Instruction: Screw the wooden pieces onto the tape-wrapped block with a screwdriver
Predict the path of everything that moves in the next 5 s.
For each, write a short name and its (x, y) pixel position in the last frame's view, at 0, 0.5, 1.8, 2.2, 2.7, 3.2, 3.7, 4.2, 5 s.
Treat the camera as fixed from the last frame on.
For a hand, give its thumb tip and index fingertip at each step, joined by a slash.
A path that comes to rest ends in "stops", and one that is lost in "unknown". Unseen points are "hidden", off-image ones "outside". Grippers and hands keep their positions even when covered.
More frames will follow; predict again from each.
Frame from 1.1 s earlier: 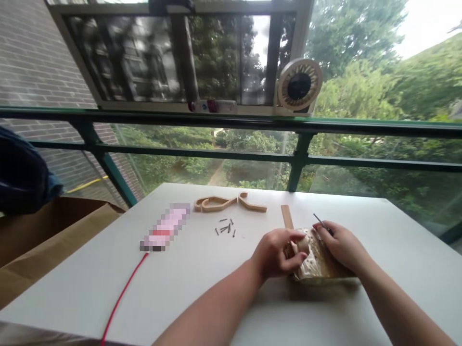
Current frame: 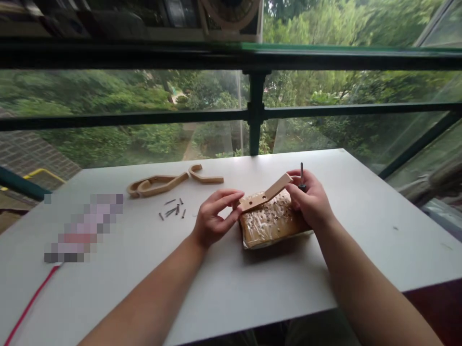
curved wooden piece with holes: (265, 197) (274, 201) (258, 204) (301, 173) (304, 180) (308, 192) (358, 223) (303, 229) (303, 228)
black-handled screwdriver: (302, 181) (321, 201) (296, 212) (336, 178) (337, 177) (347, 192) (431, 264) (344, 256) (346, 269)
tape-wrapped block: (276, 220) (276, 220) (270, 218) (276, 214) (272, 215) (269, 216) (262, 226) stops
left hand: (239, 210)/(244, 195) (240, 202)/(238, 190) (249, 218)/(255, 195) (247, 217)/(254, 196) (246, 216)/(252, 200) (248, 224)/(253, 201) (240, 233)/(247, 210) (243, 229)/(246, 212) (244, 229)/(246, 212)
right hand: (288, 186)/(288, 173) (287, 205)/(299, 200) (276, 215)/(278, 207) (318, 172)/(321, 170) (327, 171)/(326, 171) (334, 187)/(329, 184) (396, 243)/(399, 238) (330, 255)/(329, 244) (329, 263)/(326, 249)

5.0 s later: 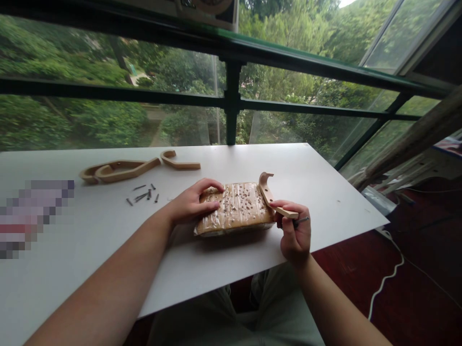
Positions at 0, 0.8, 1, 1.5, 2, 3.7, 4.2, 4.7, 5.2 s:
black-handled screwdriver: (297, 222) (298, 216) (306, 214) (295, 225) (290, 230) hidden (290, 230) stops
small dark screw: hidden hidden hidden hidden hidden (149, 195) (157, 164) hidden hidden
left hand: (219, 206)/(222, 192) (219, 206)/(222, 192) (219, 206)/(221, 193) (219, 206)/(222, 192) (219, 206)/(222, 193) (152, 209)/(160, 205) (178, 181)/(178, 183) (274, 195)/(272, 193) (268, 191)/(270, 194)
right hand: (286, 220)/(285, 211) (293, 215)/(285, 209) (300, 212)/(289, 208) (289, 225)/(284, 217) (282, 229)/(279, 218) unknown

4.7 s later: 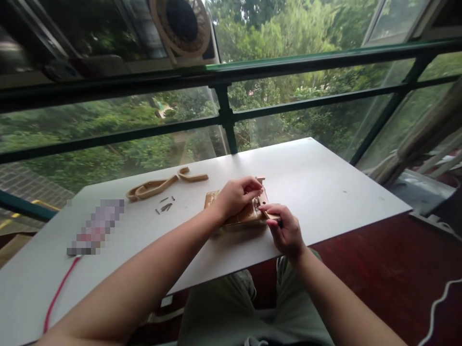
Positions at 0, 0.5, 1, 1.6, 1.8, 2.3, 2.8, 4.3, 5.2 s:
black-handled screwdriver: (279, 222) (278, 221) (278, 223) (277, 223) (277, 223) (282, 221) (281, 220) (273, 177) (265, 178)
right hand: (269, 222)/(268, 214) (266, 224)/(267, 214) (266, 224)/(267, 215) (263, 224)/(264, 214) (264, 225)/(266, 214) (273, 222)/(271, 210) (272, 221)/(270, 212) (277, 177)/(271, 180) (275, 175)/(266, 183)

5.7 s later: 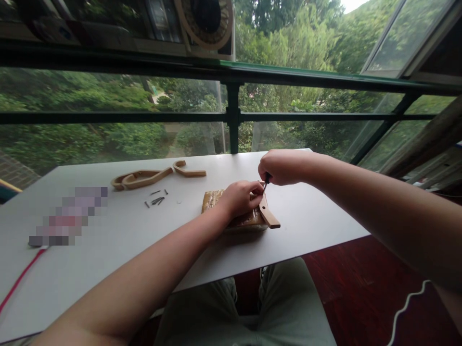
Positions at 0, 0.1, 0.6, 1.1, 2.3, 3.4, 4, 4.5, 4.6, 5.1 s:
right hand: (274, 180)/(267, 184) (273, 180)/(266, 184) (267, 185)/(262, 177) (265, 175)/(259, 164) (264, 171)/(263, 170) (273, 176)/(267, 160) (267, 177)/(271, 166) (266, 176)/(270, 172) (265, 176)/(268, 173) (275, 171)/(269, 157)

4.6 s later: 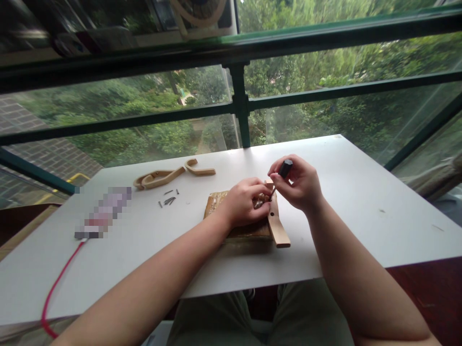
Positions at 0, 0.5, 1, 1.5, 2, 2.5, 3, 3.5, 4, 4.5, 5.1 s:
left hand: (268, 204)/(273, 198) (268, 204)/(271, 199) (267, 204)/(271, 200) (268, 204)/(271, 199) (267, 203)/(266, 200) (268, 204)/(274, 180) stops
right hand: (271, 178)/(275, 173) (284, 172)/(275, 152) (275, 175)/(275, 157) (276, 175)/(276, 153) (277, 175)/(277, 156) (277, 175)/(284, 161) (283, 173)/(274, 158) (278, 175)/(275, 156) (278, 170)/(284, 160) (286, 169)/(279, 151) (283, 169)/(280, 153)

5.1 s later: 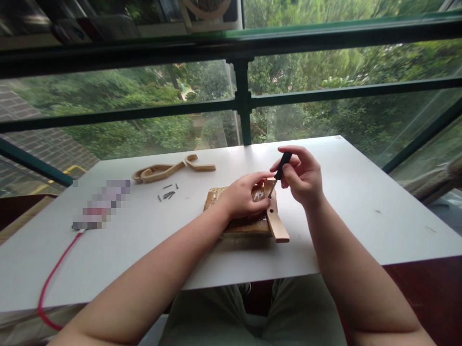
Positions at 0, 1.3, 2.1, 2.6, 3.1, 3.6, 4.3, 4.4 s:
left hand: (267, 200)/(275, 176) (263, 191)/(274, 177) stops
right hand: (284, 166)/(281, 150) (287, 166)/(281, 152) (279, 166)/(285, 159) (288, 166)/(280, 154) (281, 168)/(287, 163) (291, 164)/(280, 159) (278, 165)/(282, 162) (275, 167)/(283, 154)

